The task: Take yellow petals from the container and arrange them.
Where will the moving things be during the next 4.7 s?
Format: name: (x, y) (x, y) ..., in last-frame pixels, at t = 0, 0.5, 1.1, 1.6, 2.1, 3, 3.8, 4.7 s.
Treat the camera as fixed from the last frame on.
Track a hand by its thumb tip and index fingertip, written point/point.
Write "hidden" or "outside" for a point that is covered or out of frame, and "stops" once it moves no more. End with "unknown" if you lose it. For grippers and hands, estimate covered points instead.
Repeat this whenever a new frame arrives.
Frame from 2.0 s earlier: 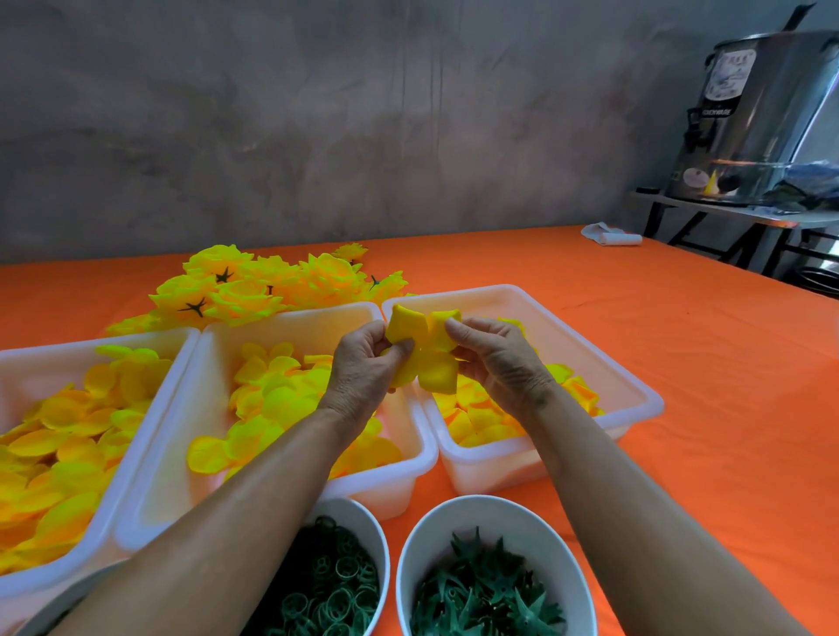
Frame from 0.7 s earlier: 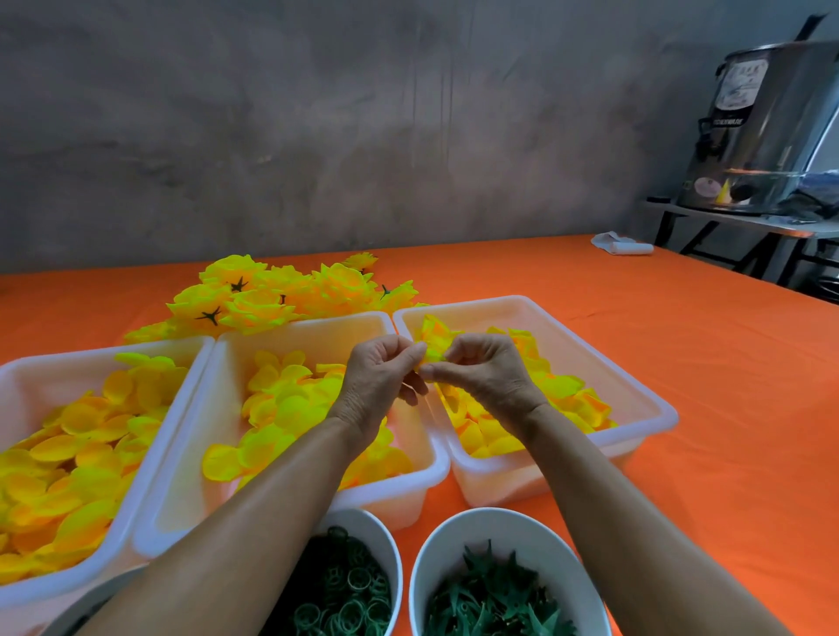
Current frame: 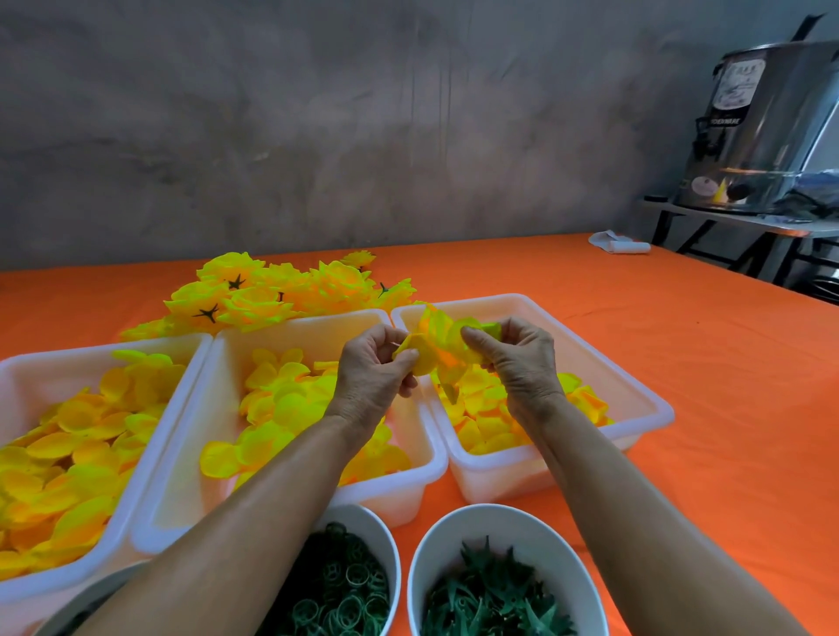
stack of yellow fabric petals: (444, 344) (449, 344) (434, 348) (424, 339) (405, 337) (419, 341) (417, 343) (412, 327)
left hand: (413, 353)/(413, 342) (429, 364)/(441, 366) (429, 347)/(421, 351) (398, 331)/(405, 338) (386, 324)/(394, 326) (403, 330)/(408, 336) (402, 345)/(412, 329) (395, 336)/(384, 303)
right hand: (462, 331)/(481, 339) (442, 337)/(474, 350) (428, 359)/(431, 354) (469, 332)/(469, 327) (514, 330)/(515, 329) (476, 359)/(485, 324) (527, 319)/(523, 334) (480, 349)/(480, 343)

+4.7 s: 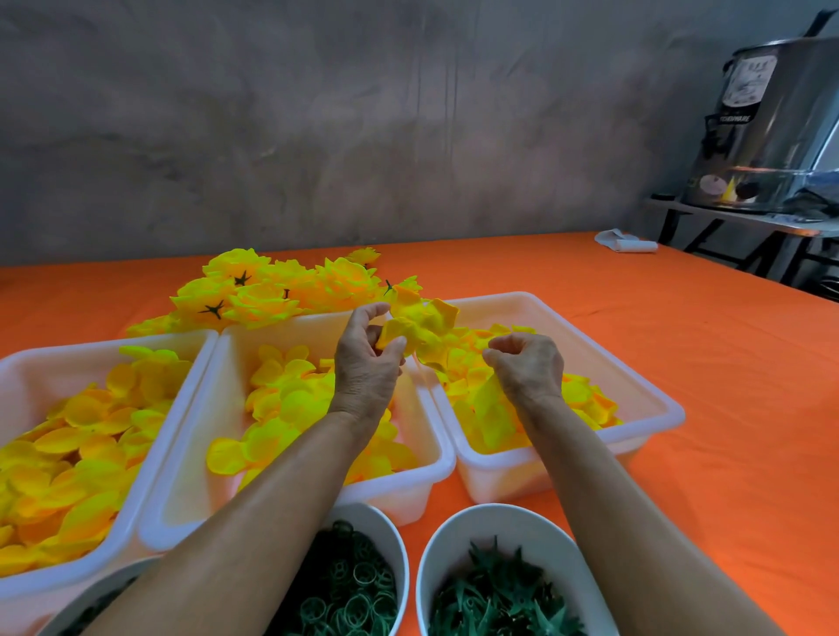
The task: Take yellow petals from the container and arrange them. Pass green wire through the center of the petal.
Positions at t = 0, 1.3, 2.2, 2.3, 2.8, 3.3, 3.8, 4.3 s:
small green plastic stem piece: hidden hidden hidden hidden hidden hidden (100, 601) (20, 626)
left hand: (402, 333)/(391, 301) (376, 317)/(385, 317) (109, 516)/(114, 536) (81, 579)/(80, 604) outside outside outside/(42, 613) (46, 598)/(5, 612)
right hand: (487, 348)/(487, 342) (482, 338)/(474, 330) (261, 489)/(248, 474) (211, 524)/(201, 514) (122, 629)/(80, 633) (96, 622)/(110, 619) (109, 622)/(102, 605) (25, 635)/outside

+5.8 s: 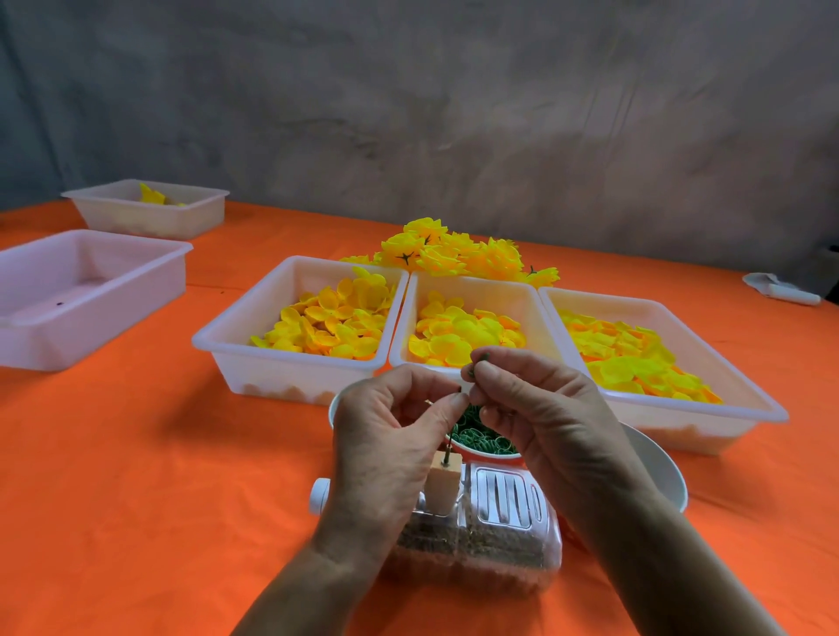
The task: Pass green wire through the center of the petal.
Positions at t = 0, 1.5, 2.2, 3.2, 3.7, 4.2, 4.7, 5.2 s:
small green plastic stem piece: (464, 386) (452, 413) (448, 445) stops
four-lobed yellow petal layer: hidden hidden hidden hidden (365, 298) (421, 315) (494, 319) (492, 348)
left hand: (481, 397)/(471, 386) (454, 412)/(452, 406) (434, 418)/(444, 420) (366, 326)/(368, 330) (359, 278)/(355, 268) (410, 285)/(414, 269) (483, 319)/(482, 278) (464, 342)/(468, 347)
right hand: (484, 379)/(467, 360) (452, 420)/(448, 411) (441, 447)/(445, 447) (440, 451)/(440, 446) (443, 452)/(444, 453) (478, 435)/(464, 412) (481, 326)/(497, 325) (494, 362)/(491, 344)

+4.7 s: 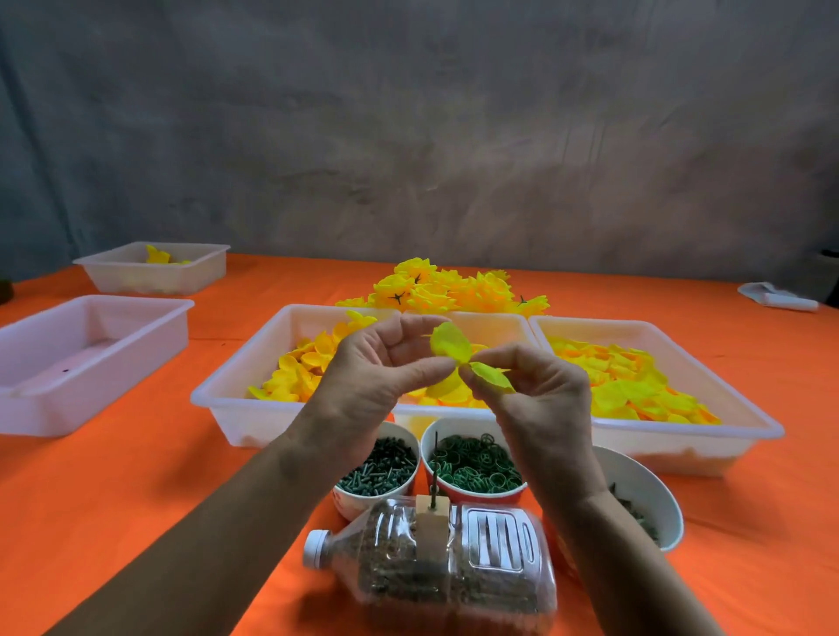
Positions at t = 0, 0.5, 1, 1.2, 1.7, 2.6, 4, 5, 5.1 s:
four-lobed yellow petal layer: (464, 363) (465, 391) (453, 394) (456, 404) (455, 393) (443, 428) (438, 430) (438, 493) (438, 491)
left hand: (451, 365)/(451, 325) (438, 387)/(441, 392) (430, 395)/(429, 394) (443, 408)/(440, 404) (437, 413)/(425, 359) (446, 450)/(441, 447) (435, 444)/(430, 409) (425, 473)/(425, 485) (418, 474)/(425, 477)
right hand: (455, 370)/(467, 369) (469, 404)/(463, 388) (470, 406)/(483, 366) (454, 413)/(453, 379) (459, 413)/(450, 417) (449, 440)/(429, 439) (445, 435)/(436, 425) (447, 478)/(445, 484) (453, 473)/(445, 474)

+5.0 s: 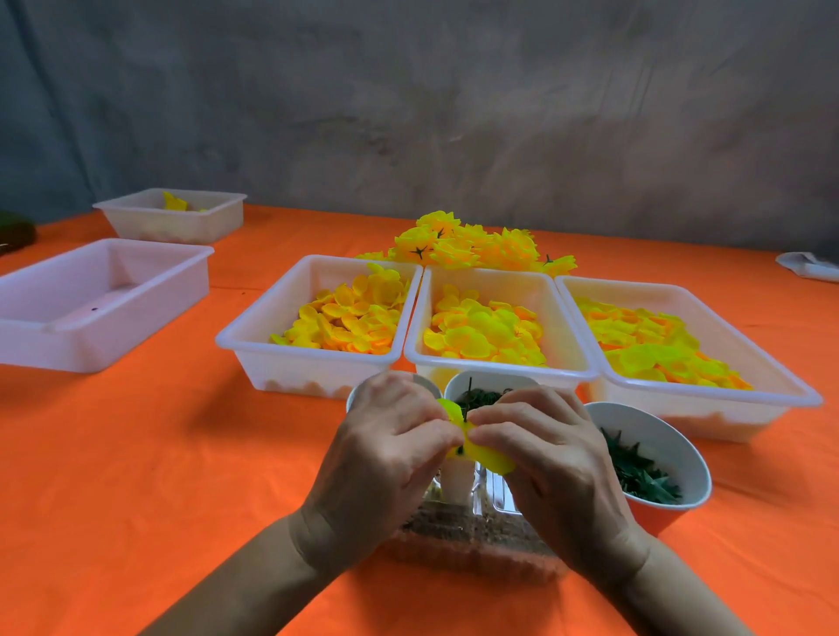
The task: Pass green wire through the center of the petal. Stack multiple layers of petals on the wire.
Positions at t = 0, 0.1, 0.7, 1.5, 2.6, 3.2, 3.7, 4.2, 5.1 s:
four-lobed yellow petal layer: (468, 438) (468, 436) (465, 449) (462, 456) (464, 449) stops
small green plastic ring: hidden hidden hidden hidden hidden (482, 386) (487, 386) (491, 379) (474, 369)
left hand: (457, 418)/(454, 430) (448, 419)/(454, 422) (445, 420)/(440, 435) (488, 441)/(468, 427) (476, 436)/(466, 430) (477, 436)/(466, 431) stops
right hand: (479, 423)/(474, 430) (485, 419)/(475, 421) (489, 430)/(480, 438) (513, 457)/(490, 446) (477, 407)/(461, 406) (477, 379)/(480, 386) (484, 391)/(492, 374) (500, 377)/(489, 373) (474, 395)/(480, 364)

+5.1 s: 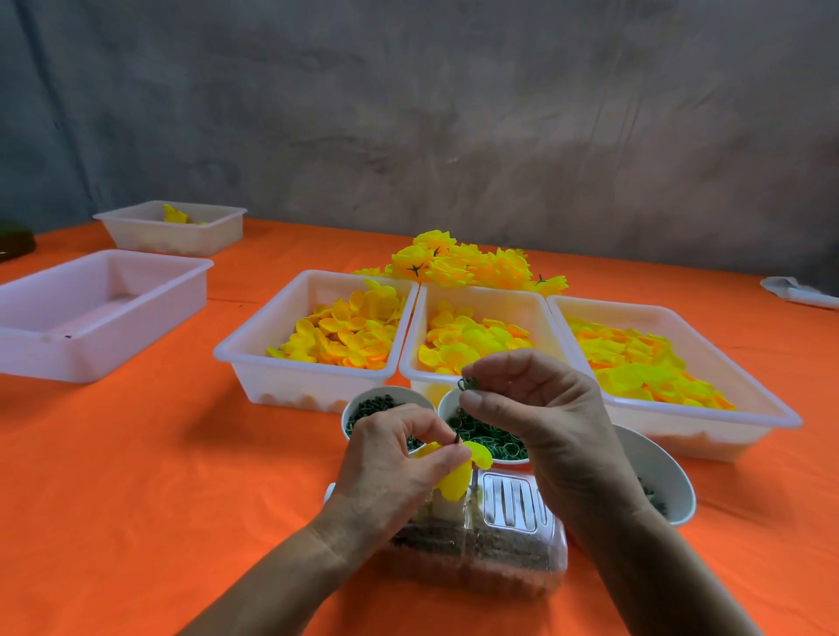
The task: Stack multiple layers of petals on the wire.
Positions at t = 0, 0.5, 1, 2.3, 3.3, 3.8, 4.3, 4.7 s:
small green plastic ring: (467, 386) (459, 403) (459, 413) (457, 438) (459, 441) (458, 436) hidden hidden
left hand: (474, 447)/(460, 449) (472, 447)/(459, 451) (476, 445)/(462, 444) (456, 436)/(455, 434) (464, 449)/(458, 446) (465, 451)/(455, 452) (464, 448)/(459, 444) (470, 445)/(463, 444)
right hand: (466, 410)/(473, 381) (448, 420)/(459, 363) (443, 434)/(460, 375) (452, 447)/(450, 437) (457, 448)/(457, 449) (461, 447)/(455, 449) (486, 360)/(480, 351) (480, 360)/(469, 344)

